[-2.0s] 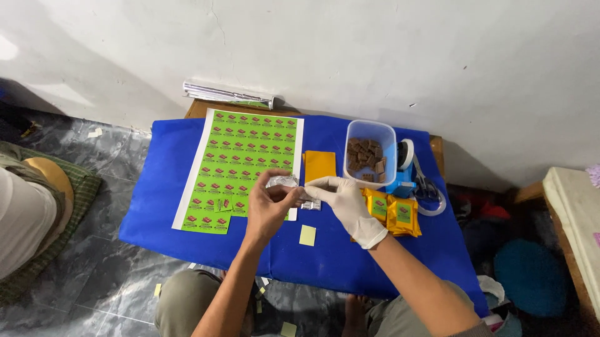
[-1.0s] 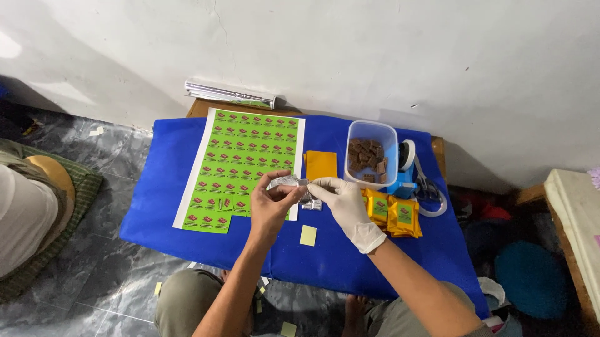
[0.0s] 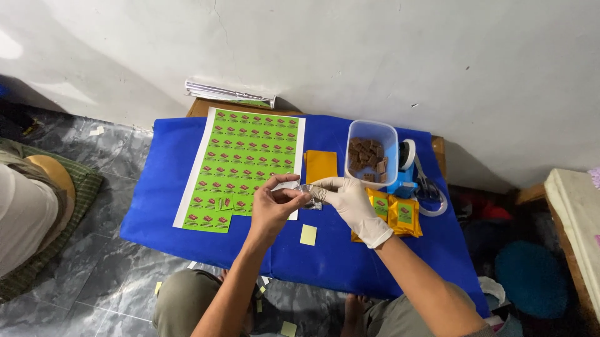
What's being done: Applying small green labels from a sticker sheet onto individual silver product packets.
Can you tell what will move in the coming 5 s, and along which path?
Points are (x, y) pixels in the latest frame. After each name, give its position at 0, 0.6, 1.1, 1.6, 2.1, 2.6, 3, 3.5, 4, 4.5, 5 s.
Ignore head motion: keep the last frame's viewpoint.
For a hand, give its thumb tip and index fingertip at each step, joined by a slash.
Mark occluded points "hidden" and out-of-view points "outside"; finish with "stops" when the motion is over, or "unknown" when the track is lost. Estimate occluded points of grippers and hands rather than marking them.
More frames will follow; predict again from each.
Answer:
foil-wrapped chocolate piece: (306, 193) (311, 196) (311, 198) (315, 200) (316, 202) (319, 199) (313, 197) (314, 200) (316, 202) (313, 201) (312, 197)
left hand: (307, 197)/(299, 178) (312, 202)/(304, 179) (315, 205)/(308, 182) (317, 208)/(311, 183) (317, 208)/(311, 183) (319, 208)/(318, 187) (312, 201)/(310, 193) (312, 202)/(311, 193) (312, 204)/(308, 202) stops
right hand: (313, 190)/(310, 188) (315, 192)/(312, 194) (312, 196)/(313, 198) (316, 196)/(315, 199) (317, 196)/(316, 205) (320, 189)/(310, 186) (319, 193)/(317, 188) (319, 198)/(318, 195) (318, 199)/(317, 198) (318, 197)/(318, 196) (319, 190)/(320, 192)

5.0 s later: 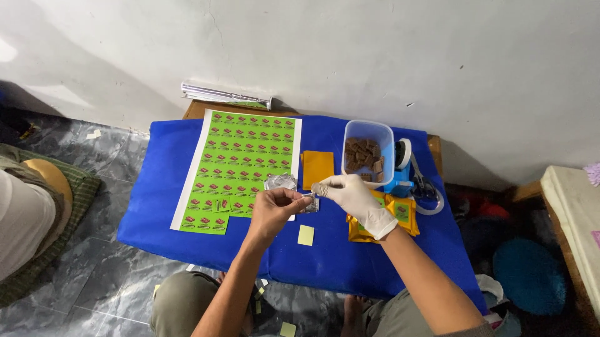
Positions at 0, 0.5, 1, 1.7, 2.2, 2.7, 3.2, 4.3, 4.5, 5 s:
left hand: (306, 201)/(302, 202) (301, 192)/(299, 194) (305, 196)/(302, 184) (305, 194)/(303, 187) (310, 199)/(309, 189) (312, 200)/(300, 174) (313, 200)/(302, 177) stops
right hand: (316, 190)/(317, 192) (311, 197)/(311, 195) (312, 210)/(318, 205) (309, 212)/(313, 203) (320, 188)/(319, 188) (311, 191)/(310, 192) (312, 190)/(312, 195) (314, 182)/(312, 188) (318, 179)/(311, 182) (315, 185)/(305, 176)

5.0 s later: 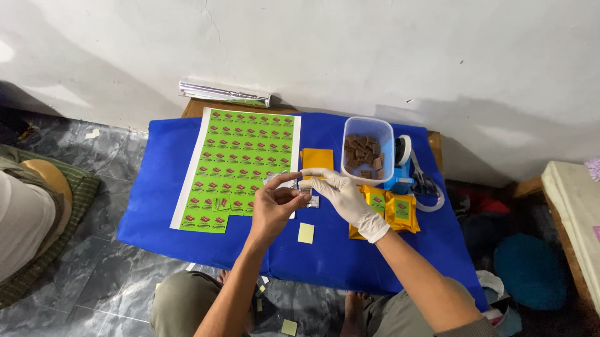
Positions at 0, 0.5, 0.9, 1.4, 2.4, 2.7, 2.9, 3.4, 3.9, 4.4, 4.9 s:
foil-wrapped chocolate piece: (305, 188) (305, 190) (305, 191) (305, 197) (316, 189) (318, 186) stops
left hand: (307, 196)/(301, 175) (307, 196)/(303, 179) (307, 196)/(305, 190) (300, 189)/(302, 195) (310, 182)/(310, 187) (312, 178)/(314, 180) (316, 171)/(318, 173) (313, 173)/(315, 173) (317, 178)/(318, 179) (310, 181)/(311, 181) (312, 179)/(315, 179)
right hand: (314, 182)/(303, 173) (317, 179)/(308, 177) (313, 189)/(309, 185) (313, 190)/(310, 186) (325, 181)/(320, 182) (327, 176)/(323, 175) (329, 171)/(325, 170) (323, 171)/(320, 170) (325, 178)/(320, 180) (318, 183)/(318, 185) (323, 183)/(324, 184)

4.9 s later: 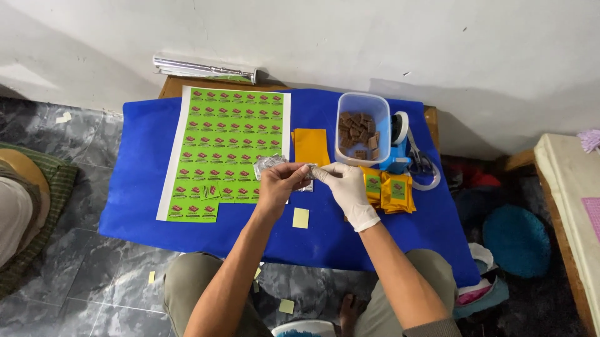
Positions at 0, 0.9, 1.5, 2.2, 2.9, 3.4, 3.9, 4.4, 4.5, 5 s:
foil-wrapped chocolate piece: (310, 171) (315, 177) (318, 179) (311, 183) (308, 181) (320, 184) (317, 184) stops
left hand: (304, 168)/(307, 167) (316, 179)/(306, 158) (315, 182)/(314, 174) (307, 184)/(307, 177) (306, 181)/(305, 173) (303, 195)/(305, 169) stops
right hand: (316, 171)/(317, 172) (318, 171)/(317, 172) (318, 174)/(317, 179) (318, 168)/(313, 173) (317, 174)/(313, 175) (323, 177)/(327, 181) (320, 177)/(323, 178) (321, 177)/(324, 177) (322, 177)/(324, 177) (321, 174)/(322, 170)

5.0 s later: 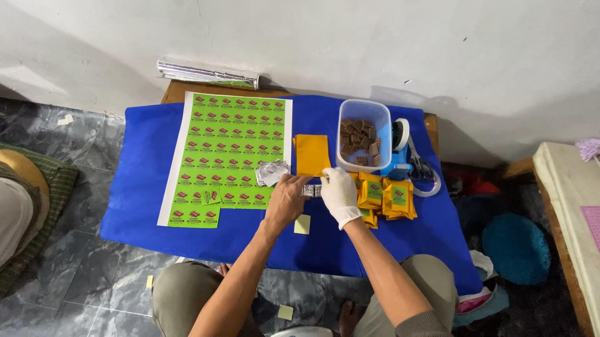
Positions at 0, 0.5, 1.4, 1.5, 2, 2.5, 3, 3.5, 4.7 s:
small silver foil sheet: (272, 173) (272, 173) (273, 174) (273, 174) (275, 175) (278, 175) (297, 172) (315, 180) (302, 172)
left hand: (306, 198)/(310, 176) (292, 183)/(287, 164) (255, 158)/(251, 143) (256, 159)/(251, 144) (259, 161)/(253, 147) (263, 161)/(256, 148) (288, 167)/(287, 165) (300, 171)/(302, 166) (292, 167)/(290, 166)
right hand: (323, 178)/(324, 174) (315, 180)/(313, 171) (277, 176)/(294, 170) (279, 175)/(292, 172) (286, 169)/(295, 169) (286, 171)/(293, 173) (312, 167)/(315, 169) (322, 172)/(320, 171) (372, 141)/(373, 135)

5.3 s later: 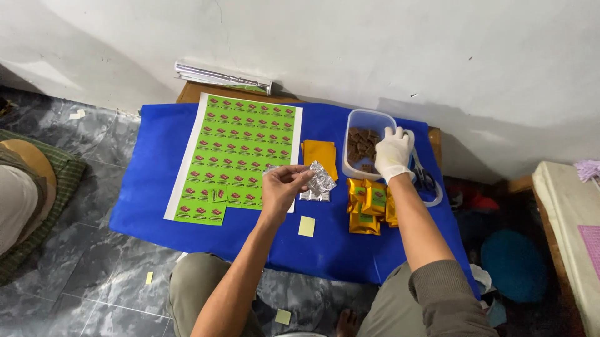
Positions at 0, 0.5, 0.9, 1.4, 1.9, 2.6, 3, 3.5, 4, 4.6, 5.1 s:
small silver foil sheet: (318, 179) (315, 177) (315, 179) (306, 178) (312, 183) (322, 175) (325, 172) (323, 168) stops
brown chocolate piece: hidden (352, 151) (322, 171) (338, 151) (319, 175) stops
left hand: (310, 173)/(306, 169) (308, 169)/(307, 167) (308, 168)/(309, 164) (307, 178)/(321, 156) (314, 176)/(325, 175) (317, 183)/(319, 168) (313, 171)/(321, 170) (312, 174)/(313, 164) (314, 172)/(312, 165) (314, 174)/(313, 168) (313, 174)/(313, 170)
right hand: (381, 158)/(382, 154) (347, 149)/(352, 144) (327, 173)/(330, 166) (344, 154)/(344, 151) (326, 176)/(324, 171) (329, 173)/(328, 166) (332, 177)/(329, 172) (326, 169)/(326, 153) (327, 171)/(324, 155) stops

